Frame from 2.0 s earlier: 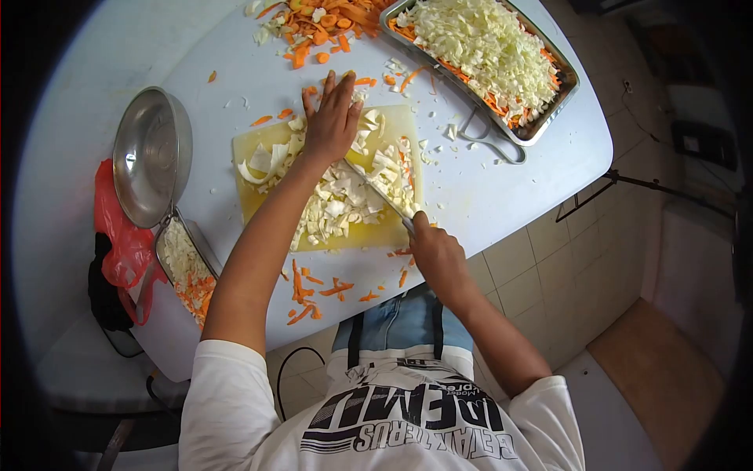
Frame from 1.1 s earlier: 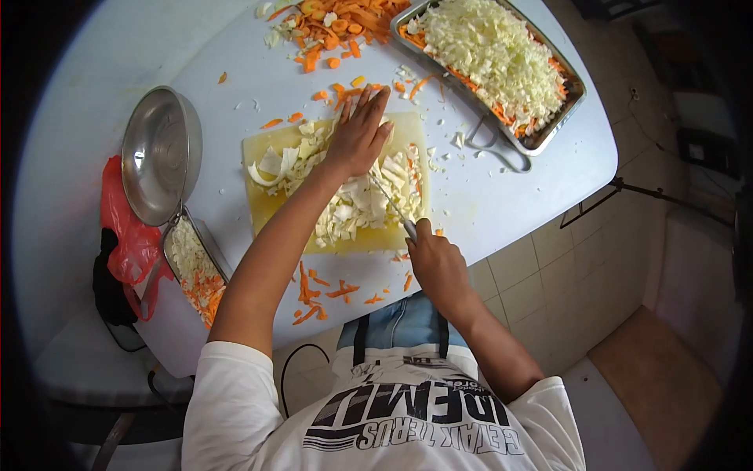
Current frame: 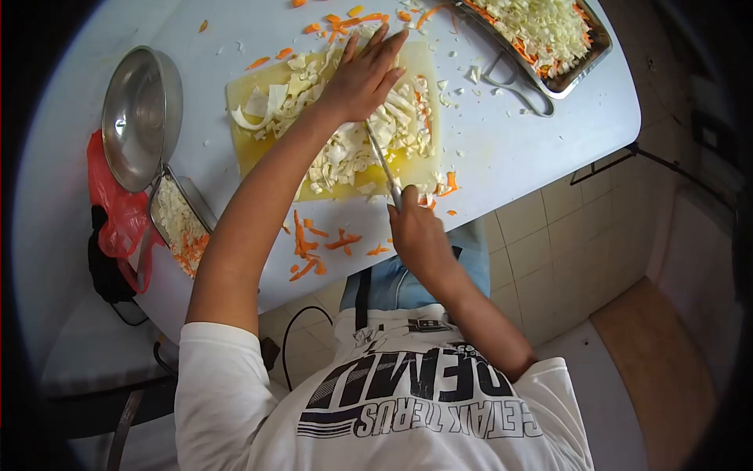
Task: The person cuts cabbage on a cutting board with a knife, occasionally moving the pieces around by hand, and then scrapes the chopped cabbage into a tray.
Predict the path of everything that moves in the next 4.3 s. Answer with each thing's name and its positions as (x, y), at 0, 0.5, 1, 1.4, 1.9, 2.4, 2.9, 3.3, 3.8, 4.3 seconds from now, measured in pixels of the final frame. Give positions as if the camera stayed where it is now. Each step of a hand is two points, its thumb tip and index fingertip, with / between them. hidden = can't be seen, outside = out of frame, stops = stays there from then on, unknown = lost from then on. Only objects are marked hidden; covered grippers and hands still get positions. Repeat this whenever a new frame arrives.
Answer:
kitchen knife: (381, 159) (360, 166) (373, 137) (361, 157) (384, 147) (377, 140) (378, 146) (383, 156) (397, 139) (377, 149)
pile of chopped cabbage: (347, 147) (347, 147) (347, 147) (347, 147) (320, 126) (317, 130) (328, 119) (331, 137) stops
left hand: (399, 75)/(405, 38) (389, 75)/(400, 40) (280, 33)/(266, 6) (340, 64)/(318, 34) (244, 133)/(241, 102) (290, 165)/(284, 142) (354, 148)/(350, 135) (366, 71)/(335, 37) (365, 65)/(338, 34) (375, 66)/(362, 29)
right hand: (392, 209)/(406, 207) (366, 215)/(378, 212) (391, 226)/(402, 212) (384, 209)/(396, 205) (410, 203)/(423, 196) (410, 202)/(426, 198) (406, 205)/(421, 199) (409, 202)/(423, 195) (438, 188)/(446, 180) (397, 205)/(413, 198)

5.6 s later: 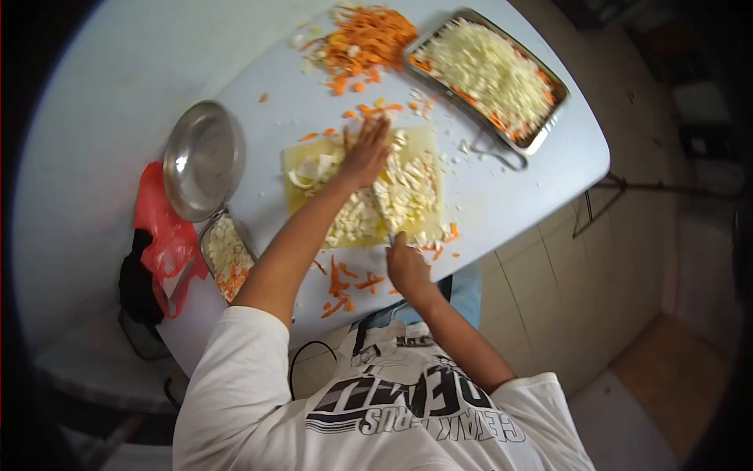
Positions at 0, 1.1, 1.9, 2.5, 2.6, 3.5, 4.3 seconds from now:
kitchen knife: (382, 212) (388, 222) (410, 189) (407, 205) (406, 201) (408, 216) (411, 219)
pile of chopped cabbage: (367, 198) (367, 198) (358, 184) (364, 186) stops
left hand: (392, 153)/(389, 123) (356, 219)/(368, 212) (370, 189)/(368, 186) (373, 188)/(370, 190) (373, 189)/(370, 193) (389, 167)/(371, 140) (381, 172)/(356, 148)
right hand: (393, 250)/(400, 245) (418, 257)/(428, 258) (435, 239)/(443, 234) (431, 244)/(440, 239) (429, 244)/(439, 240) (430, 246)/(440, 240) (436, 248)/(443, 242)

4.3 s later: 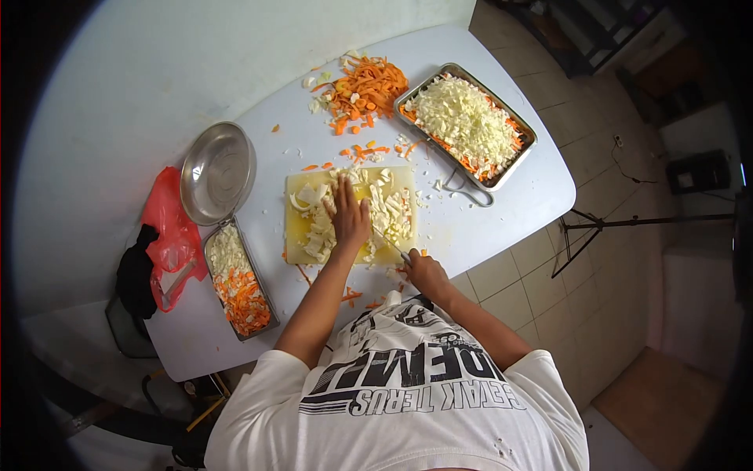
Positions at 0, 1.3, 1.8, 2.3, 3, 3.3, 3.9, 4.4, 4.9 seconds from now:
kitchen knife: (386, 240) (377, 235) (387, 238) (373, 227) (367, 235) (355, 222) (353, 230) stops
left hand: (365, 200)/(347, 179) (324, 186)/(309, 174) (374, 193)/(359, 172) (319, 230)/(311, 225) (323, 233)/(318, 222) (324, 229)/(310, 221) (321, 231)/(315, 224) (311, 200)/(289, 199) (302, 199)/(284, 201)
right hand: (406, 267)/(413, 262) (406, 265)/(412, 260) (407, 259)/(414, 255) (403, 255)/(412, 251) (396, 259)/(405, 256) (385, 243)/(395, 239) (384, 250)/(392, 246) (382, 242)/(388, 236) (381, 241)/(387, 234)

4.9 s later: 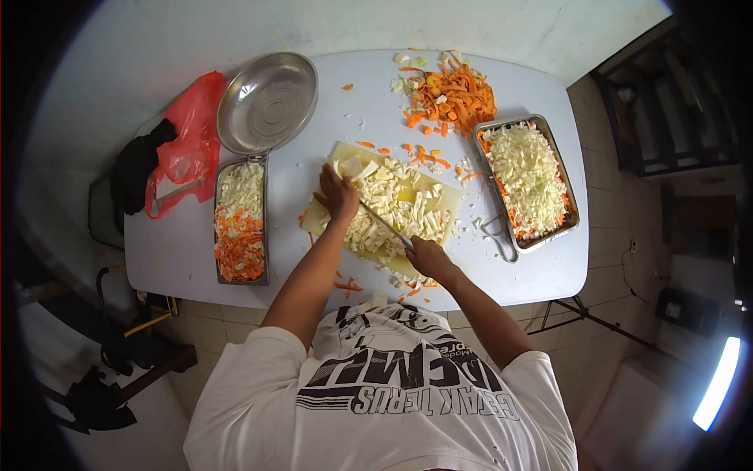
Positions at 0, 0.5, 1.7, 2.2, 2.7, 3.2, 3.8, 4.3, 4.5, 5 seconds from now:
kitchen knife: (381, 223) (375, 225) (382, 218) (398, 233) (369, 238) (369, 231) (364, 230) (366, 229) (370, 226) (367, 238)
left hand: (347, 174)/(326, 165) (333, 181)/(321, 175) (332, 177)/(317, 165) (326, 208)/(329, 195) (355, 220)/(335, 197) (345, 179)/(321, 168) (333, 171)/(312, 166) (332, 174)/(312, 166) (338, 171)/(319, 160) (339, 184)/(319, 170)
right hand: (406, 251)/(413, 247) (405, 252)/(411, 250) (408, 245)/(417, 242) (415, 277)/(419, 262) (396, 274)/(388, 250) (401, 271)/(385, 243) (392, 266)/(382, 239) (398, 262)/(385, 234) (399, 257)/(387, 231) (399, 273)/(387, 246)

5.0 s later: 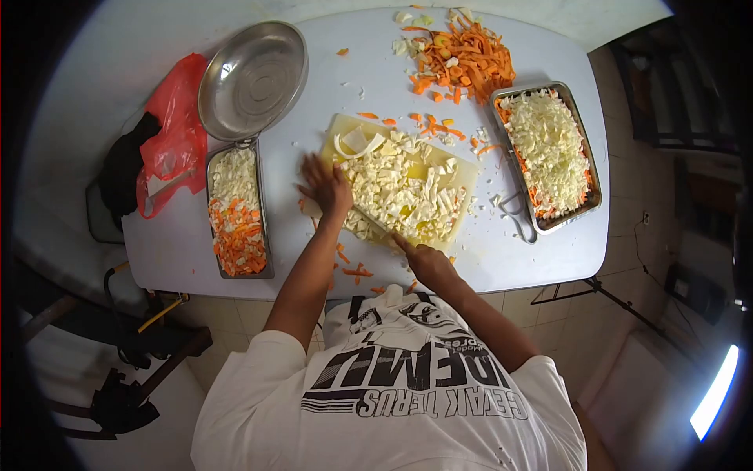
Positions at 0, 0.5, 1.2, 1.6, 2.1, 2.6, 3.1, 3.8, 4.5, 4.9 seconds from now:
kitchen knife: (375, 223) (379, 222) (371, 224) (389, 218) (395, 207) (423, 230) (414, 239) (414, 236) (412, 236) (421, 247)
left hand: (340, 163)/(316, 149) (343, 165)/(319, 150) (330, 174)/(305, 158) (358, 241)/(353, 227) (393, 213)/(388, 204) (389, 207)/(384, 201) (387, 202)/(382, 198) (385, 204)/(382, 198) (378, 185)/(376, 176) (382, 216)/(381, 211)
right hand: (411, 259)/(398, 231) (412, 259)/(401, 231) (404, 267)/(399, 238) (417, 261)/(415, 232) (414, 249)/(416, 219) (439, 278)/(443, 250) (434, 284)/(436, 257) (436, 284)/(435, 257) (430, 275)/(431, 248) (437, 287)/(438, 262)

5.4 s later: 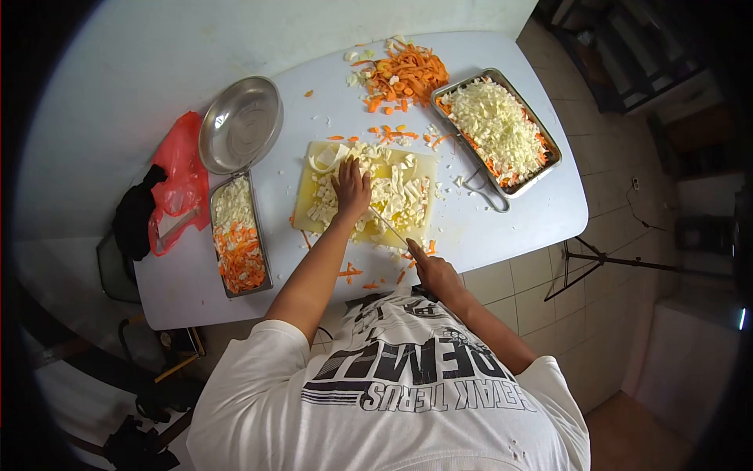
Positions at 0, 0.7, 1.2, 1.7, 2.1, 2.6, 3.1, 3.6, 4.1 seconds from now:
kitchen knife: (388, 226) (397, 220) (372, 238) (376, 243) (386, 233) (353, 226) stops
left hand: (368, 175)/(357, 159) (342, 168)/(323, 156) (330, 234)/(322, 230) (345, 232)/(351, 227) (347, 225)/(351, 224) (318, 217)/(319, 213) (318, 215)/(321, 214) (325, 187)/(310, 175) (317, 186)/(297, 175)
right hand: (419, 267)/(413, 238) (427, 258)/(420, 230) (417, 265)/(401, 243) (418, 268)/(402, 246) (424, 249)/(407, 230) (390, 243)/(378, 225) (387, 240)/(381, 227) (386, 249)/(389, 240) (384, 247)/(389, 237)

